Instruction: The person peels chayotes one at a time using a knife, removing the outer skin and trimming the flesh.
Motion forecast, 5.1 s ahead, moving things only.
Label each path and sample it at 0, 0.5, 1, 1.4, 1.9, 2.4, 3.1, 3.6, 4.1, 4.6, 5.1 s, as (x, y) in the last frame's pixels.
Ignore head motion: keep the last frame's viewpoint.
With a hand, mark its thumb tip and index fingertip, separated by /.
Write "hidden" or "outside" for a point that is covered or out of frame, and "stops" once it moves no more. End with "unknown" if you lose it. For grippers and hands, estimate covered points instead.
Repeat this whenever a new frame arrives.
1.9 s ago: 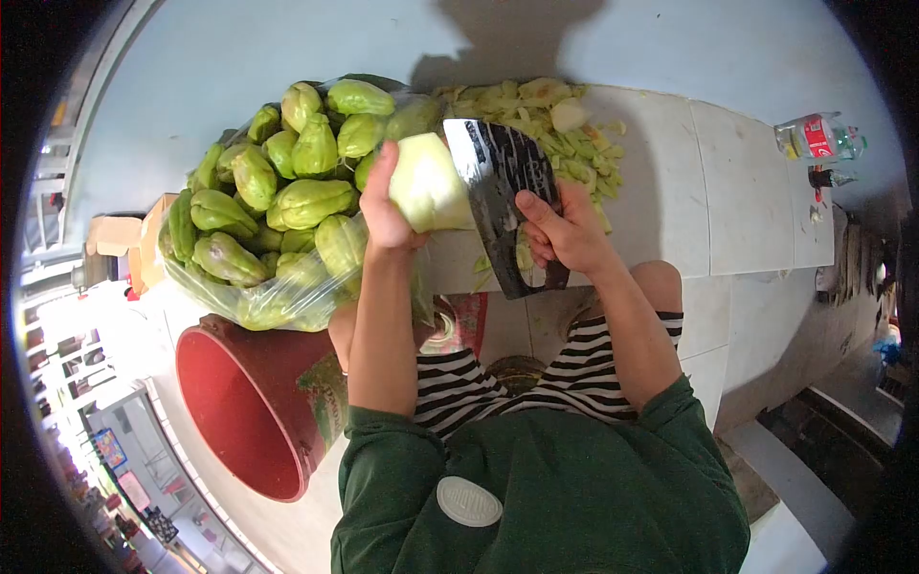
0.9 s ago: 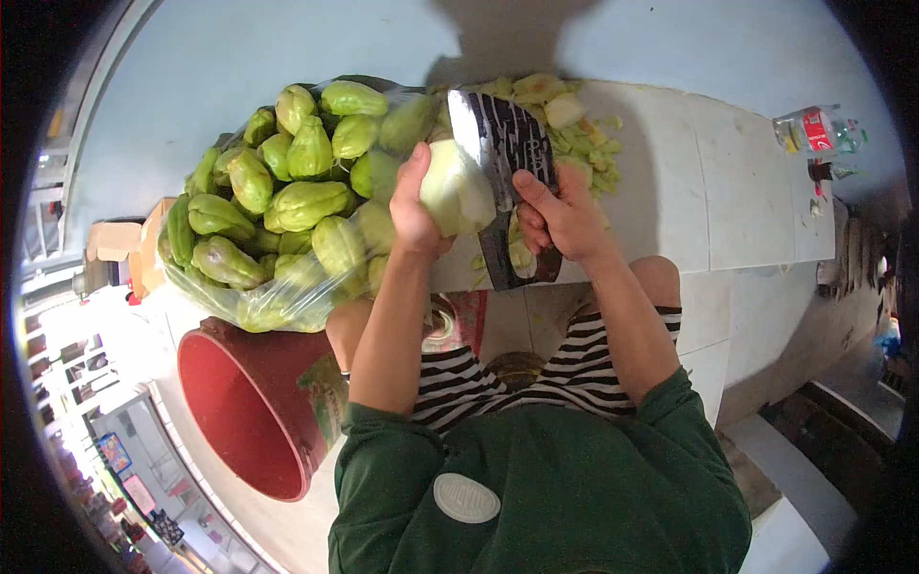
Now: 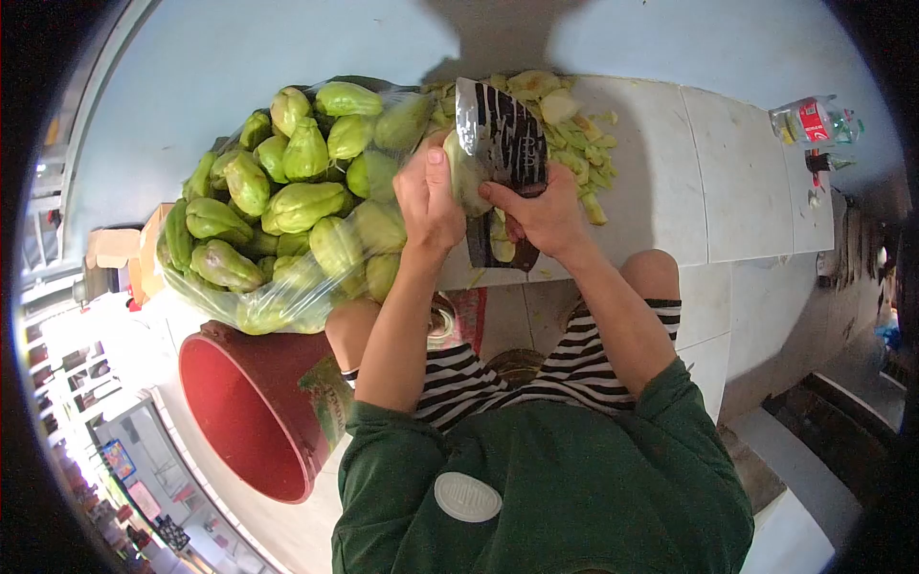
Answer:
cleaver with black patterned blade: (501, 141) (571, 116) (550, 119) (548, 125) (554, 124) (540, 128) (495, 133) (517, 134) (601, 193) (672, 216) (653, 213)
pale peeled chayote: (462, 172) (411, 163) (419, 151) (409, 146) (404, 145) (416, 159) (441, 167) (374, 174) (289, 280) (266, 418) hidden
left hand: (431, 142)/(465, 147) (353, 144)/(415, 120) (429, 143)/(441, 124) (462, 148)/(417, 132) (442, 132)/(418, 132) (371, 132)/(434, 114) (466, 177)/(446, 149) (338, 154)/(375, 142) (277, 274)/(293, 253) (258, 423)/(255, 412) (247, 346)/(232, 337)
right hand: (485, 191)/(502, 194) (534, 152)/(550, 151) (524, 162)/(540, 154) (534, 167)/(539, 173) (543, 159)/(551, 167) (543, 159)/(554, 156) (528, 179)/(531, 165) (532, 170)/(543, 166) (605, 232)/(618, 223) (667, 247)/(677, 247) (649, 247)/(654, 244)

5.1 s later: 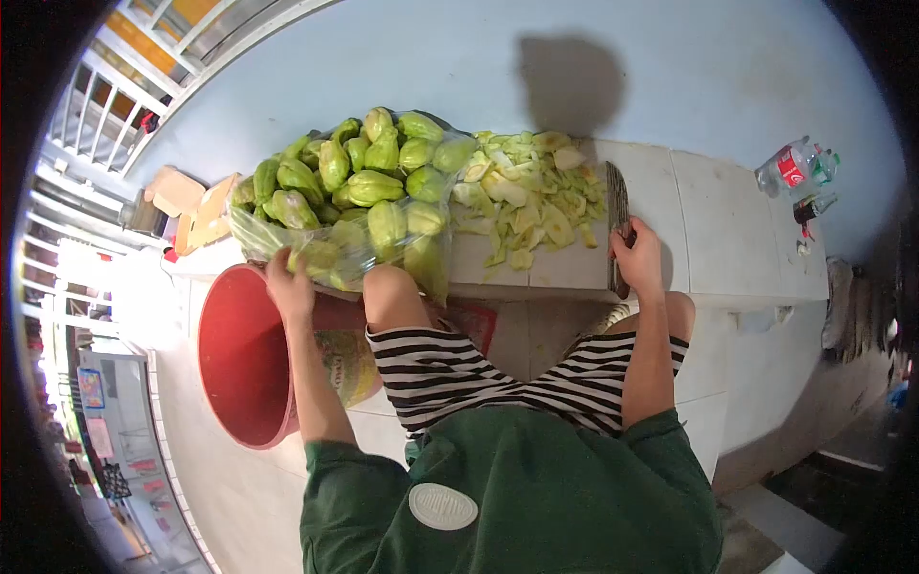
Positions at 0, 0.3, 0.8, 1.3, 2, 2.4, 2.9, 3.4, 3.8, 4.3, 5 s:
cleaver with black patterned blade: (617, 207) (621, 210) (587, 200) (551, 193) (502, 223) (488, 226) (518, 196) (538, 182) (487, 230) (482, 236) (543, 199)
green pear-shaped chayote: (382, 155) (382, 155) (387, 147) (400, 154) hidden hidden (487, 206) (475, 202) (481, 200) (487, 206) (486, 209)
left hand: (299, 255)/(288, 249) (387, 171)/(368, 152) (394, 161)/(378, 132) (381, 140)/(413, 138) (494, 225)/(486, 211) (499, 233)/(495, 213) (497, 221)/(477, 193) (468, 191)/(481, 185) (482, 202)/(470, 178) (488, 208)/(471, 185) (499, 227)/(483, 188)
right hand: (616, 232)/(621, 232) (621, 233)/(622, 224) (602, 232)/(605, 200) (568, 228)/(575, 211) (524, 256)/(532, 243) (519, 245)/(520, 238) (540, 228)/(549, 221) (546, 206)/(558, 214) (523, 248)/(525, 238) (517, 248)/(521, 243) (555, 219)/(558, 217)

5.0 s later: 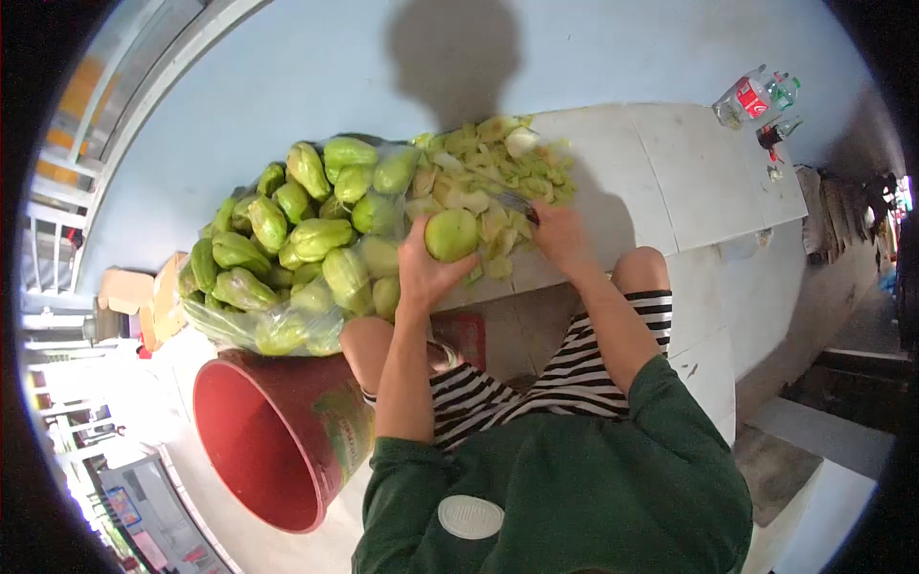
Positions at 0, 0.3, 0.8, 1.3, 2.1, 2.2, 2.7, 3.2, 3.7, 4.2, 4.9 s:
cleaver with black patterned blade: (510, 202) (514, 184) (457, 264) (472, 227) (456, 282) (484, 224) (502, 190) (518, 199) (479, 218) (495, 187) (449, 256)
green pear-shaped chayote: (451, 235) (418, 220) (426, 221) (429, 240) (441, 227) (431, 233) (436, 234) (436, 219) (416, 218) (416, 202) (412, 219)
left hand: (472, 255)/(442, 215) (401, 234)/(405, 191) (399, 229)/(425, 210) (405, 242)/(446, 226) (414, 234)/(445, 218) (404, 237)/(440, 224) (408, 238)/(456, 233) (460, 245)/(423, 192) (394, 214)/(419, 204) (396, 210)/(397, 191) (386, 217)/(413, 200)
right hand: (528, 222)/(531, 219) (534, 224)/(542, 215) (497, 268)/(504, 259) (501, 257)/(506, 247) (504, 272)/(509, 266) (509, 263)/(514, 254) (521, 222)/(528, 214) (525, 219)/(532, 213) (510, 250)/(514, 233) (522, 214)/(534, 218) (493, 267)/(489, 246)

